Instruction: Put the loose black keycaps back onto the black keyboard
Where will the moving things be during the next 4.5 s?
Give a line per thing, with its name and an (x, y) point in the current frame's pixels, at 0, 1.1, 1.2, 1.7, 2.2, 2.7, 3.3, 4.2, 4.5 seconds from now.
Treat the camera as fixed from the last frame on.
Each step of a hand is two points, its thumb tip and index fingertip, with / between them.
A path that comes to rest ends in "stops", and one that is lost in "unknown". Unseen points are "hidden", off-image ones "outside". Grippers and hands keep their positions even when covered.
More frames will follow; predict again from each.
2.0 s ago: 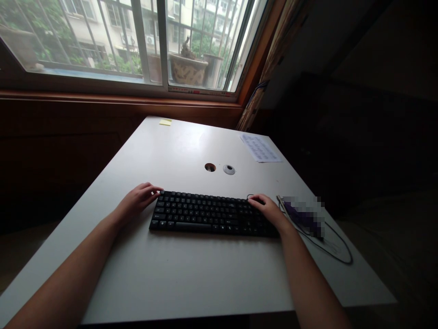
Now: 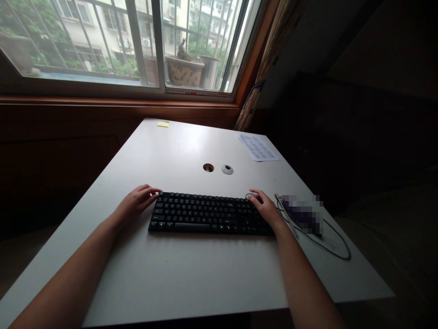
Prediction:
right hand: (250, 197)/(249, 192) (274, 194)/(268, 192) (281, 195)/(276, 193) (289, 217)/(291, 216) (289, 217)/(289, 217) (247, 215)/(247, 200) (244, 215)/(246, 200) (230, 232)/(230, 215) (227, 229)/(230, 211)

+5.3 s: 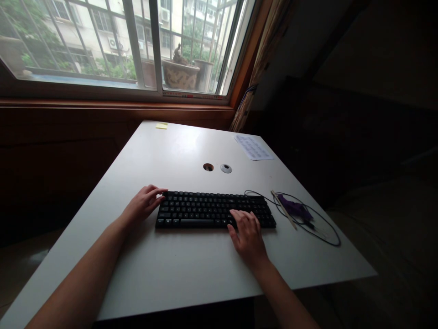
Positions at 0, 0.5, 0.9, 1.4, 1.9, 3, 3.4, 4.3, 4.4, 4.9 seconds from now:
left hand: (163, 198)/(167, 191) (163, 198)/(167, 191) (164, 198)/(167, 191) (163, 198)/(167, 191) (164, 198)/(167, 191) (164, 198)/(167, 191) (163, 198)/(167, 191) (186, 219)/(189, 197) (190, 224)/(191, 200) (190, 228)/(191, 203)
right hand: (232, 226)/(231, 211) (239, 229)/(238, 214) (257, 231)/(258, 218) (264, 228)/(263, 217) (263, 226)/(268, 213) (254, 215)/(255, 202) (255, 211)/(256, 199) (261, 227)/(267, 209) stops

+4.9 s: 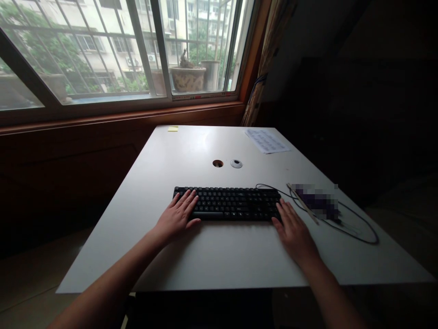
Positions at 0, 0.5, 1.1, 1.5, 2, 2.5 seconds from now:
left hand: (200, 220)/(200, 196) (200, 222)/(201, 198) (205, 223)/(210, 202) (187, 209)/(187, 191) (184, 216)/(179, 191) (176, 204)/(174, 189)
right hand: (274, 221)/(278, 202) (269, 222)/(268, 205) (268, 223)/(268, 205) (229, 221)/(227, 202) (235, 217)/(234, 200) (270, 203)/(276, 191)

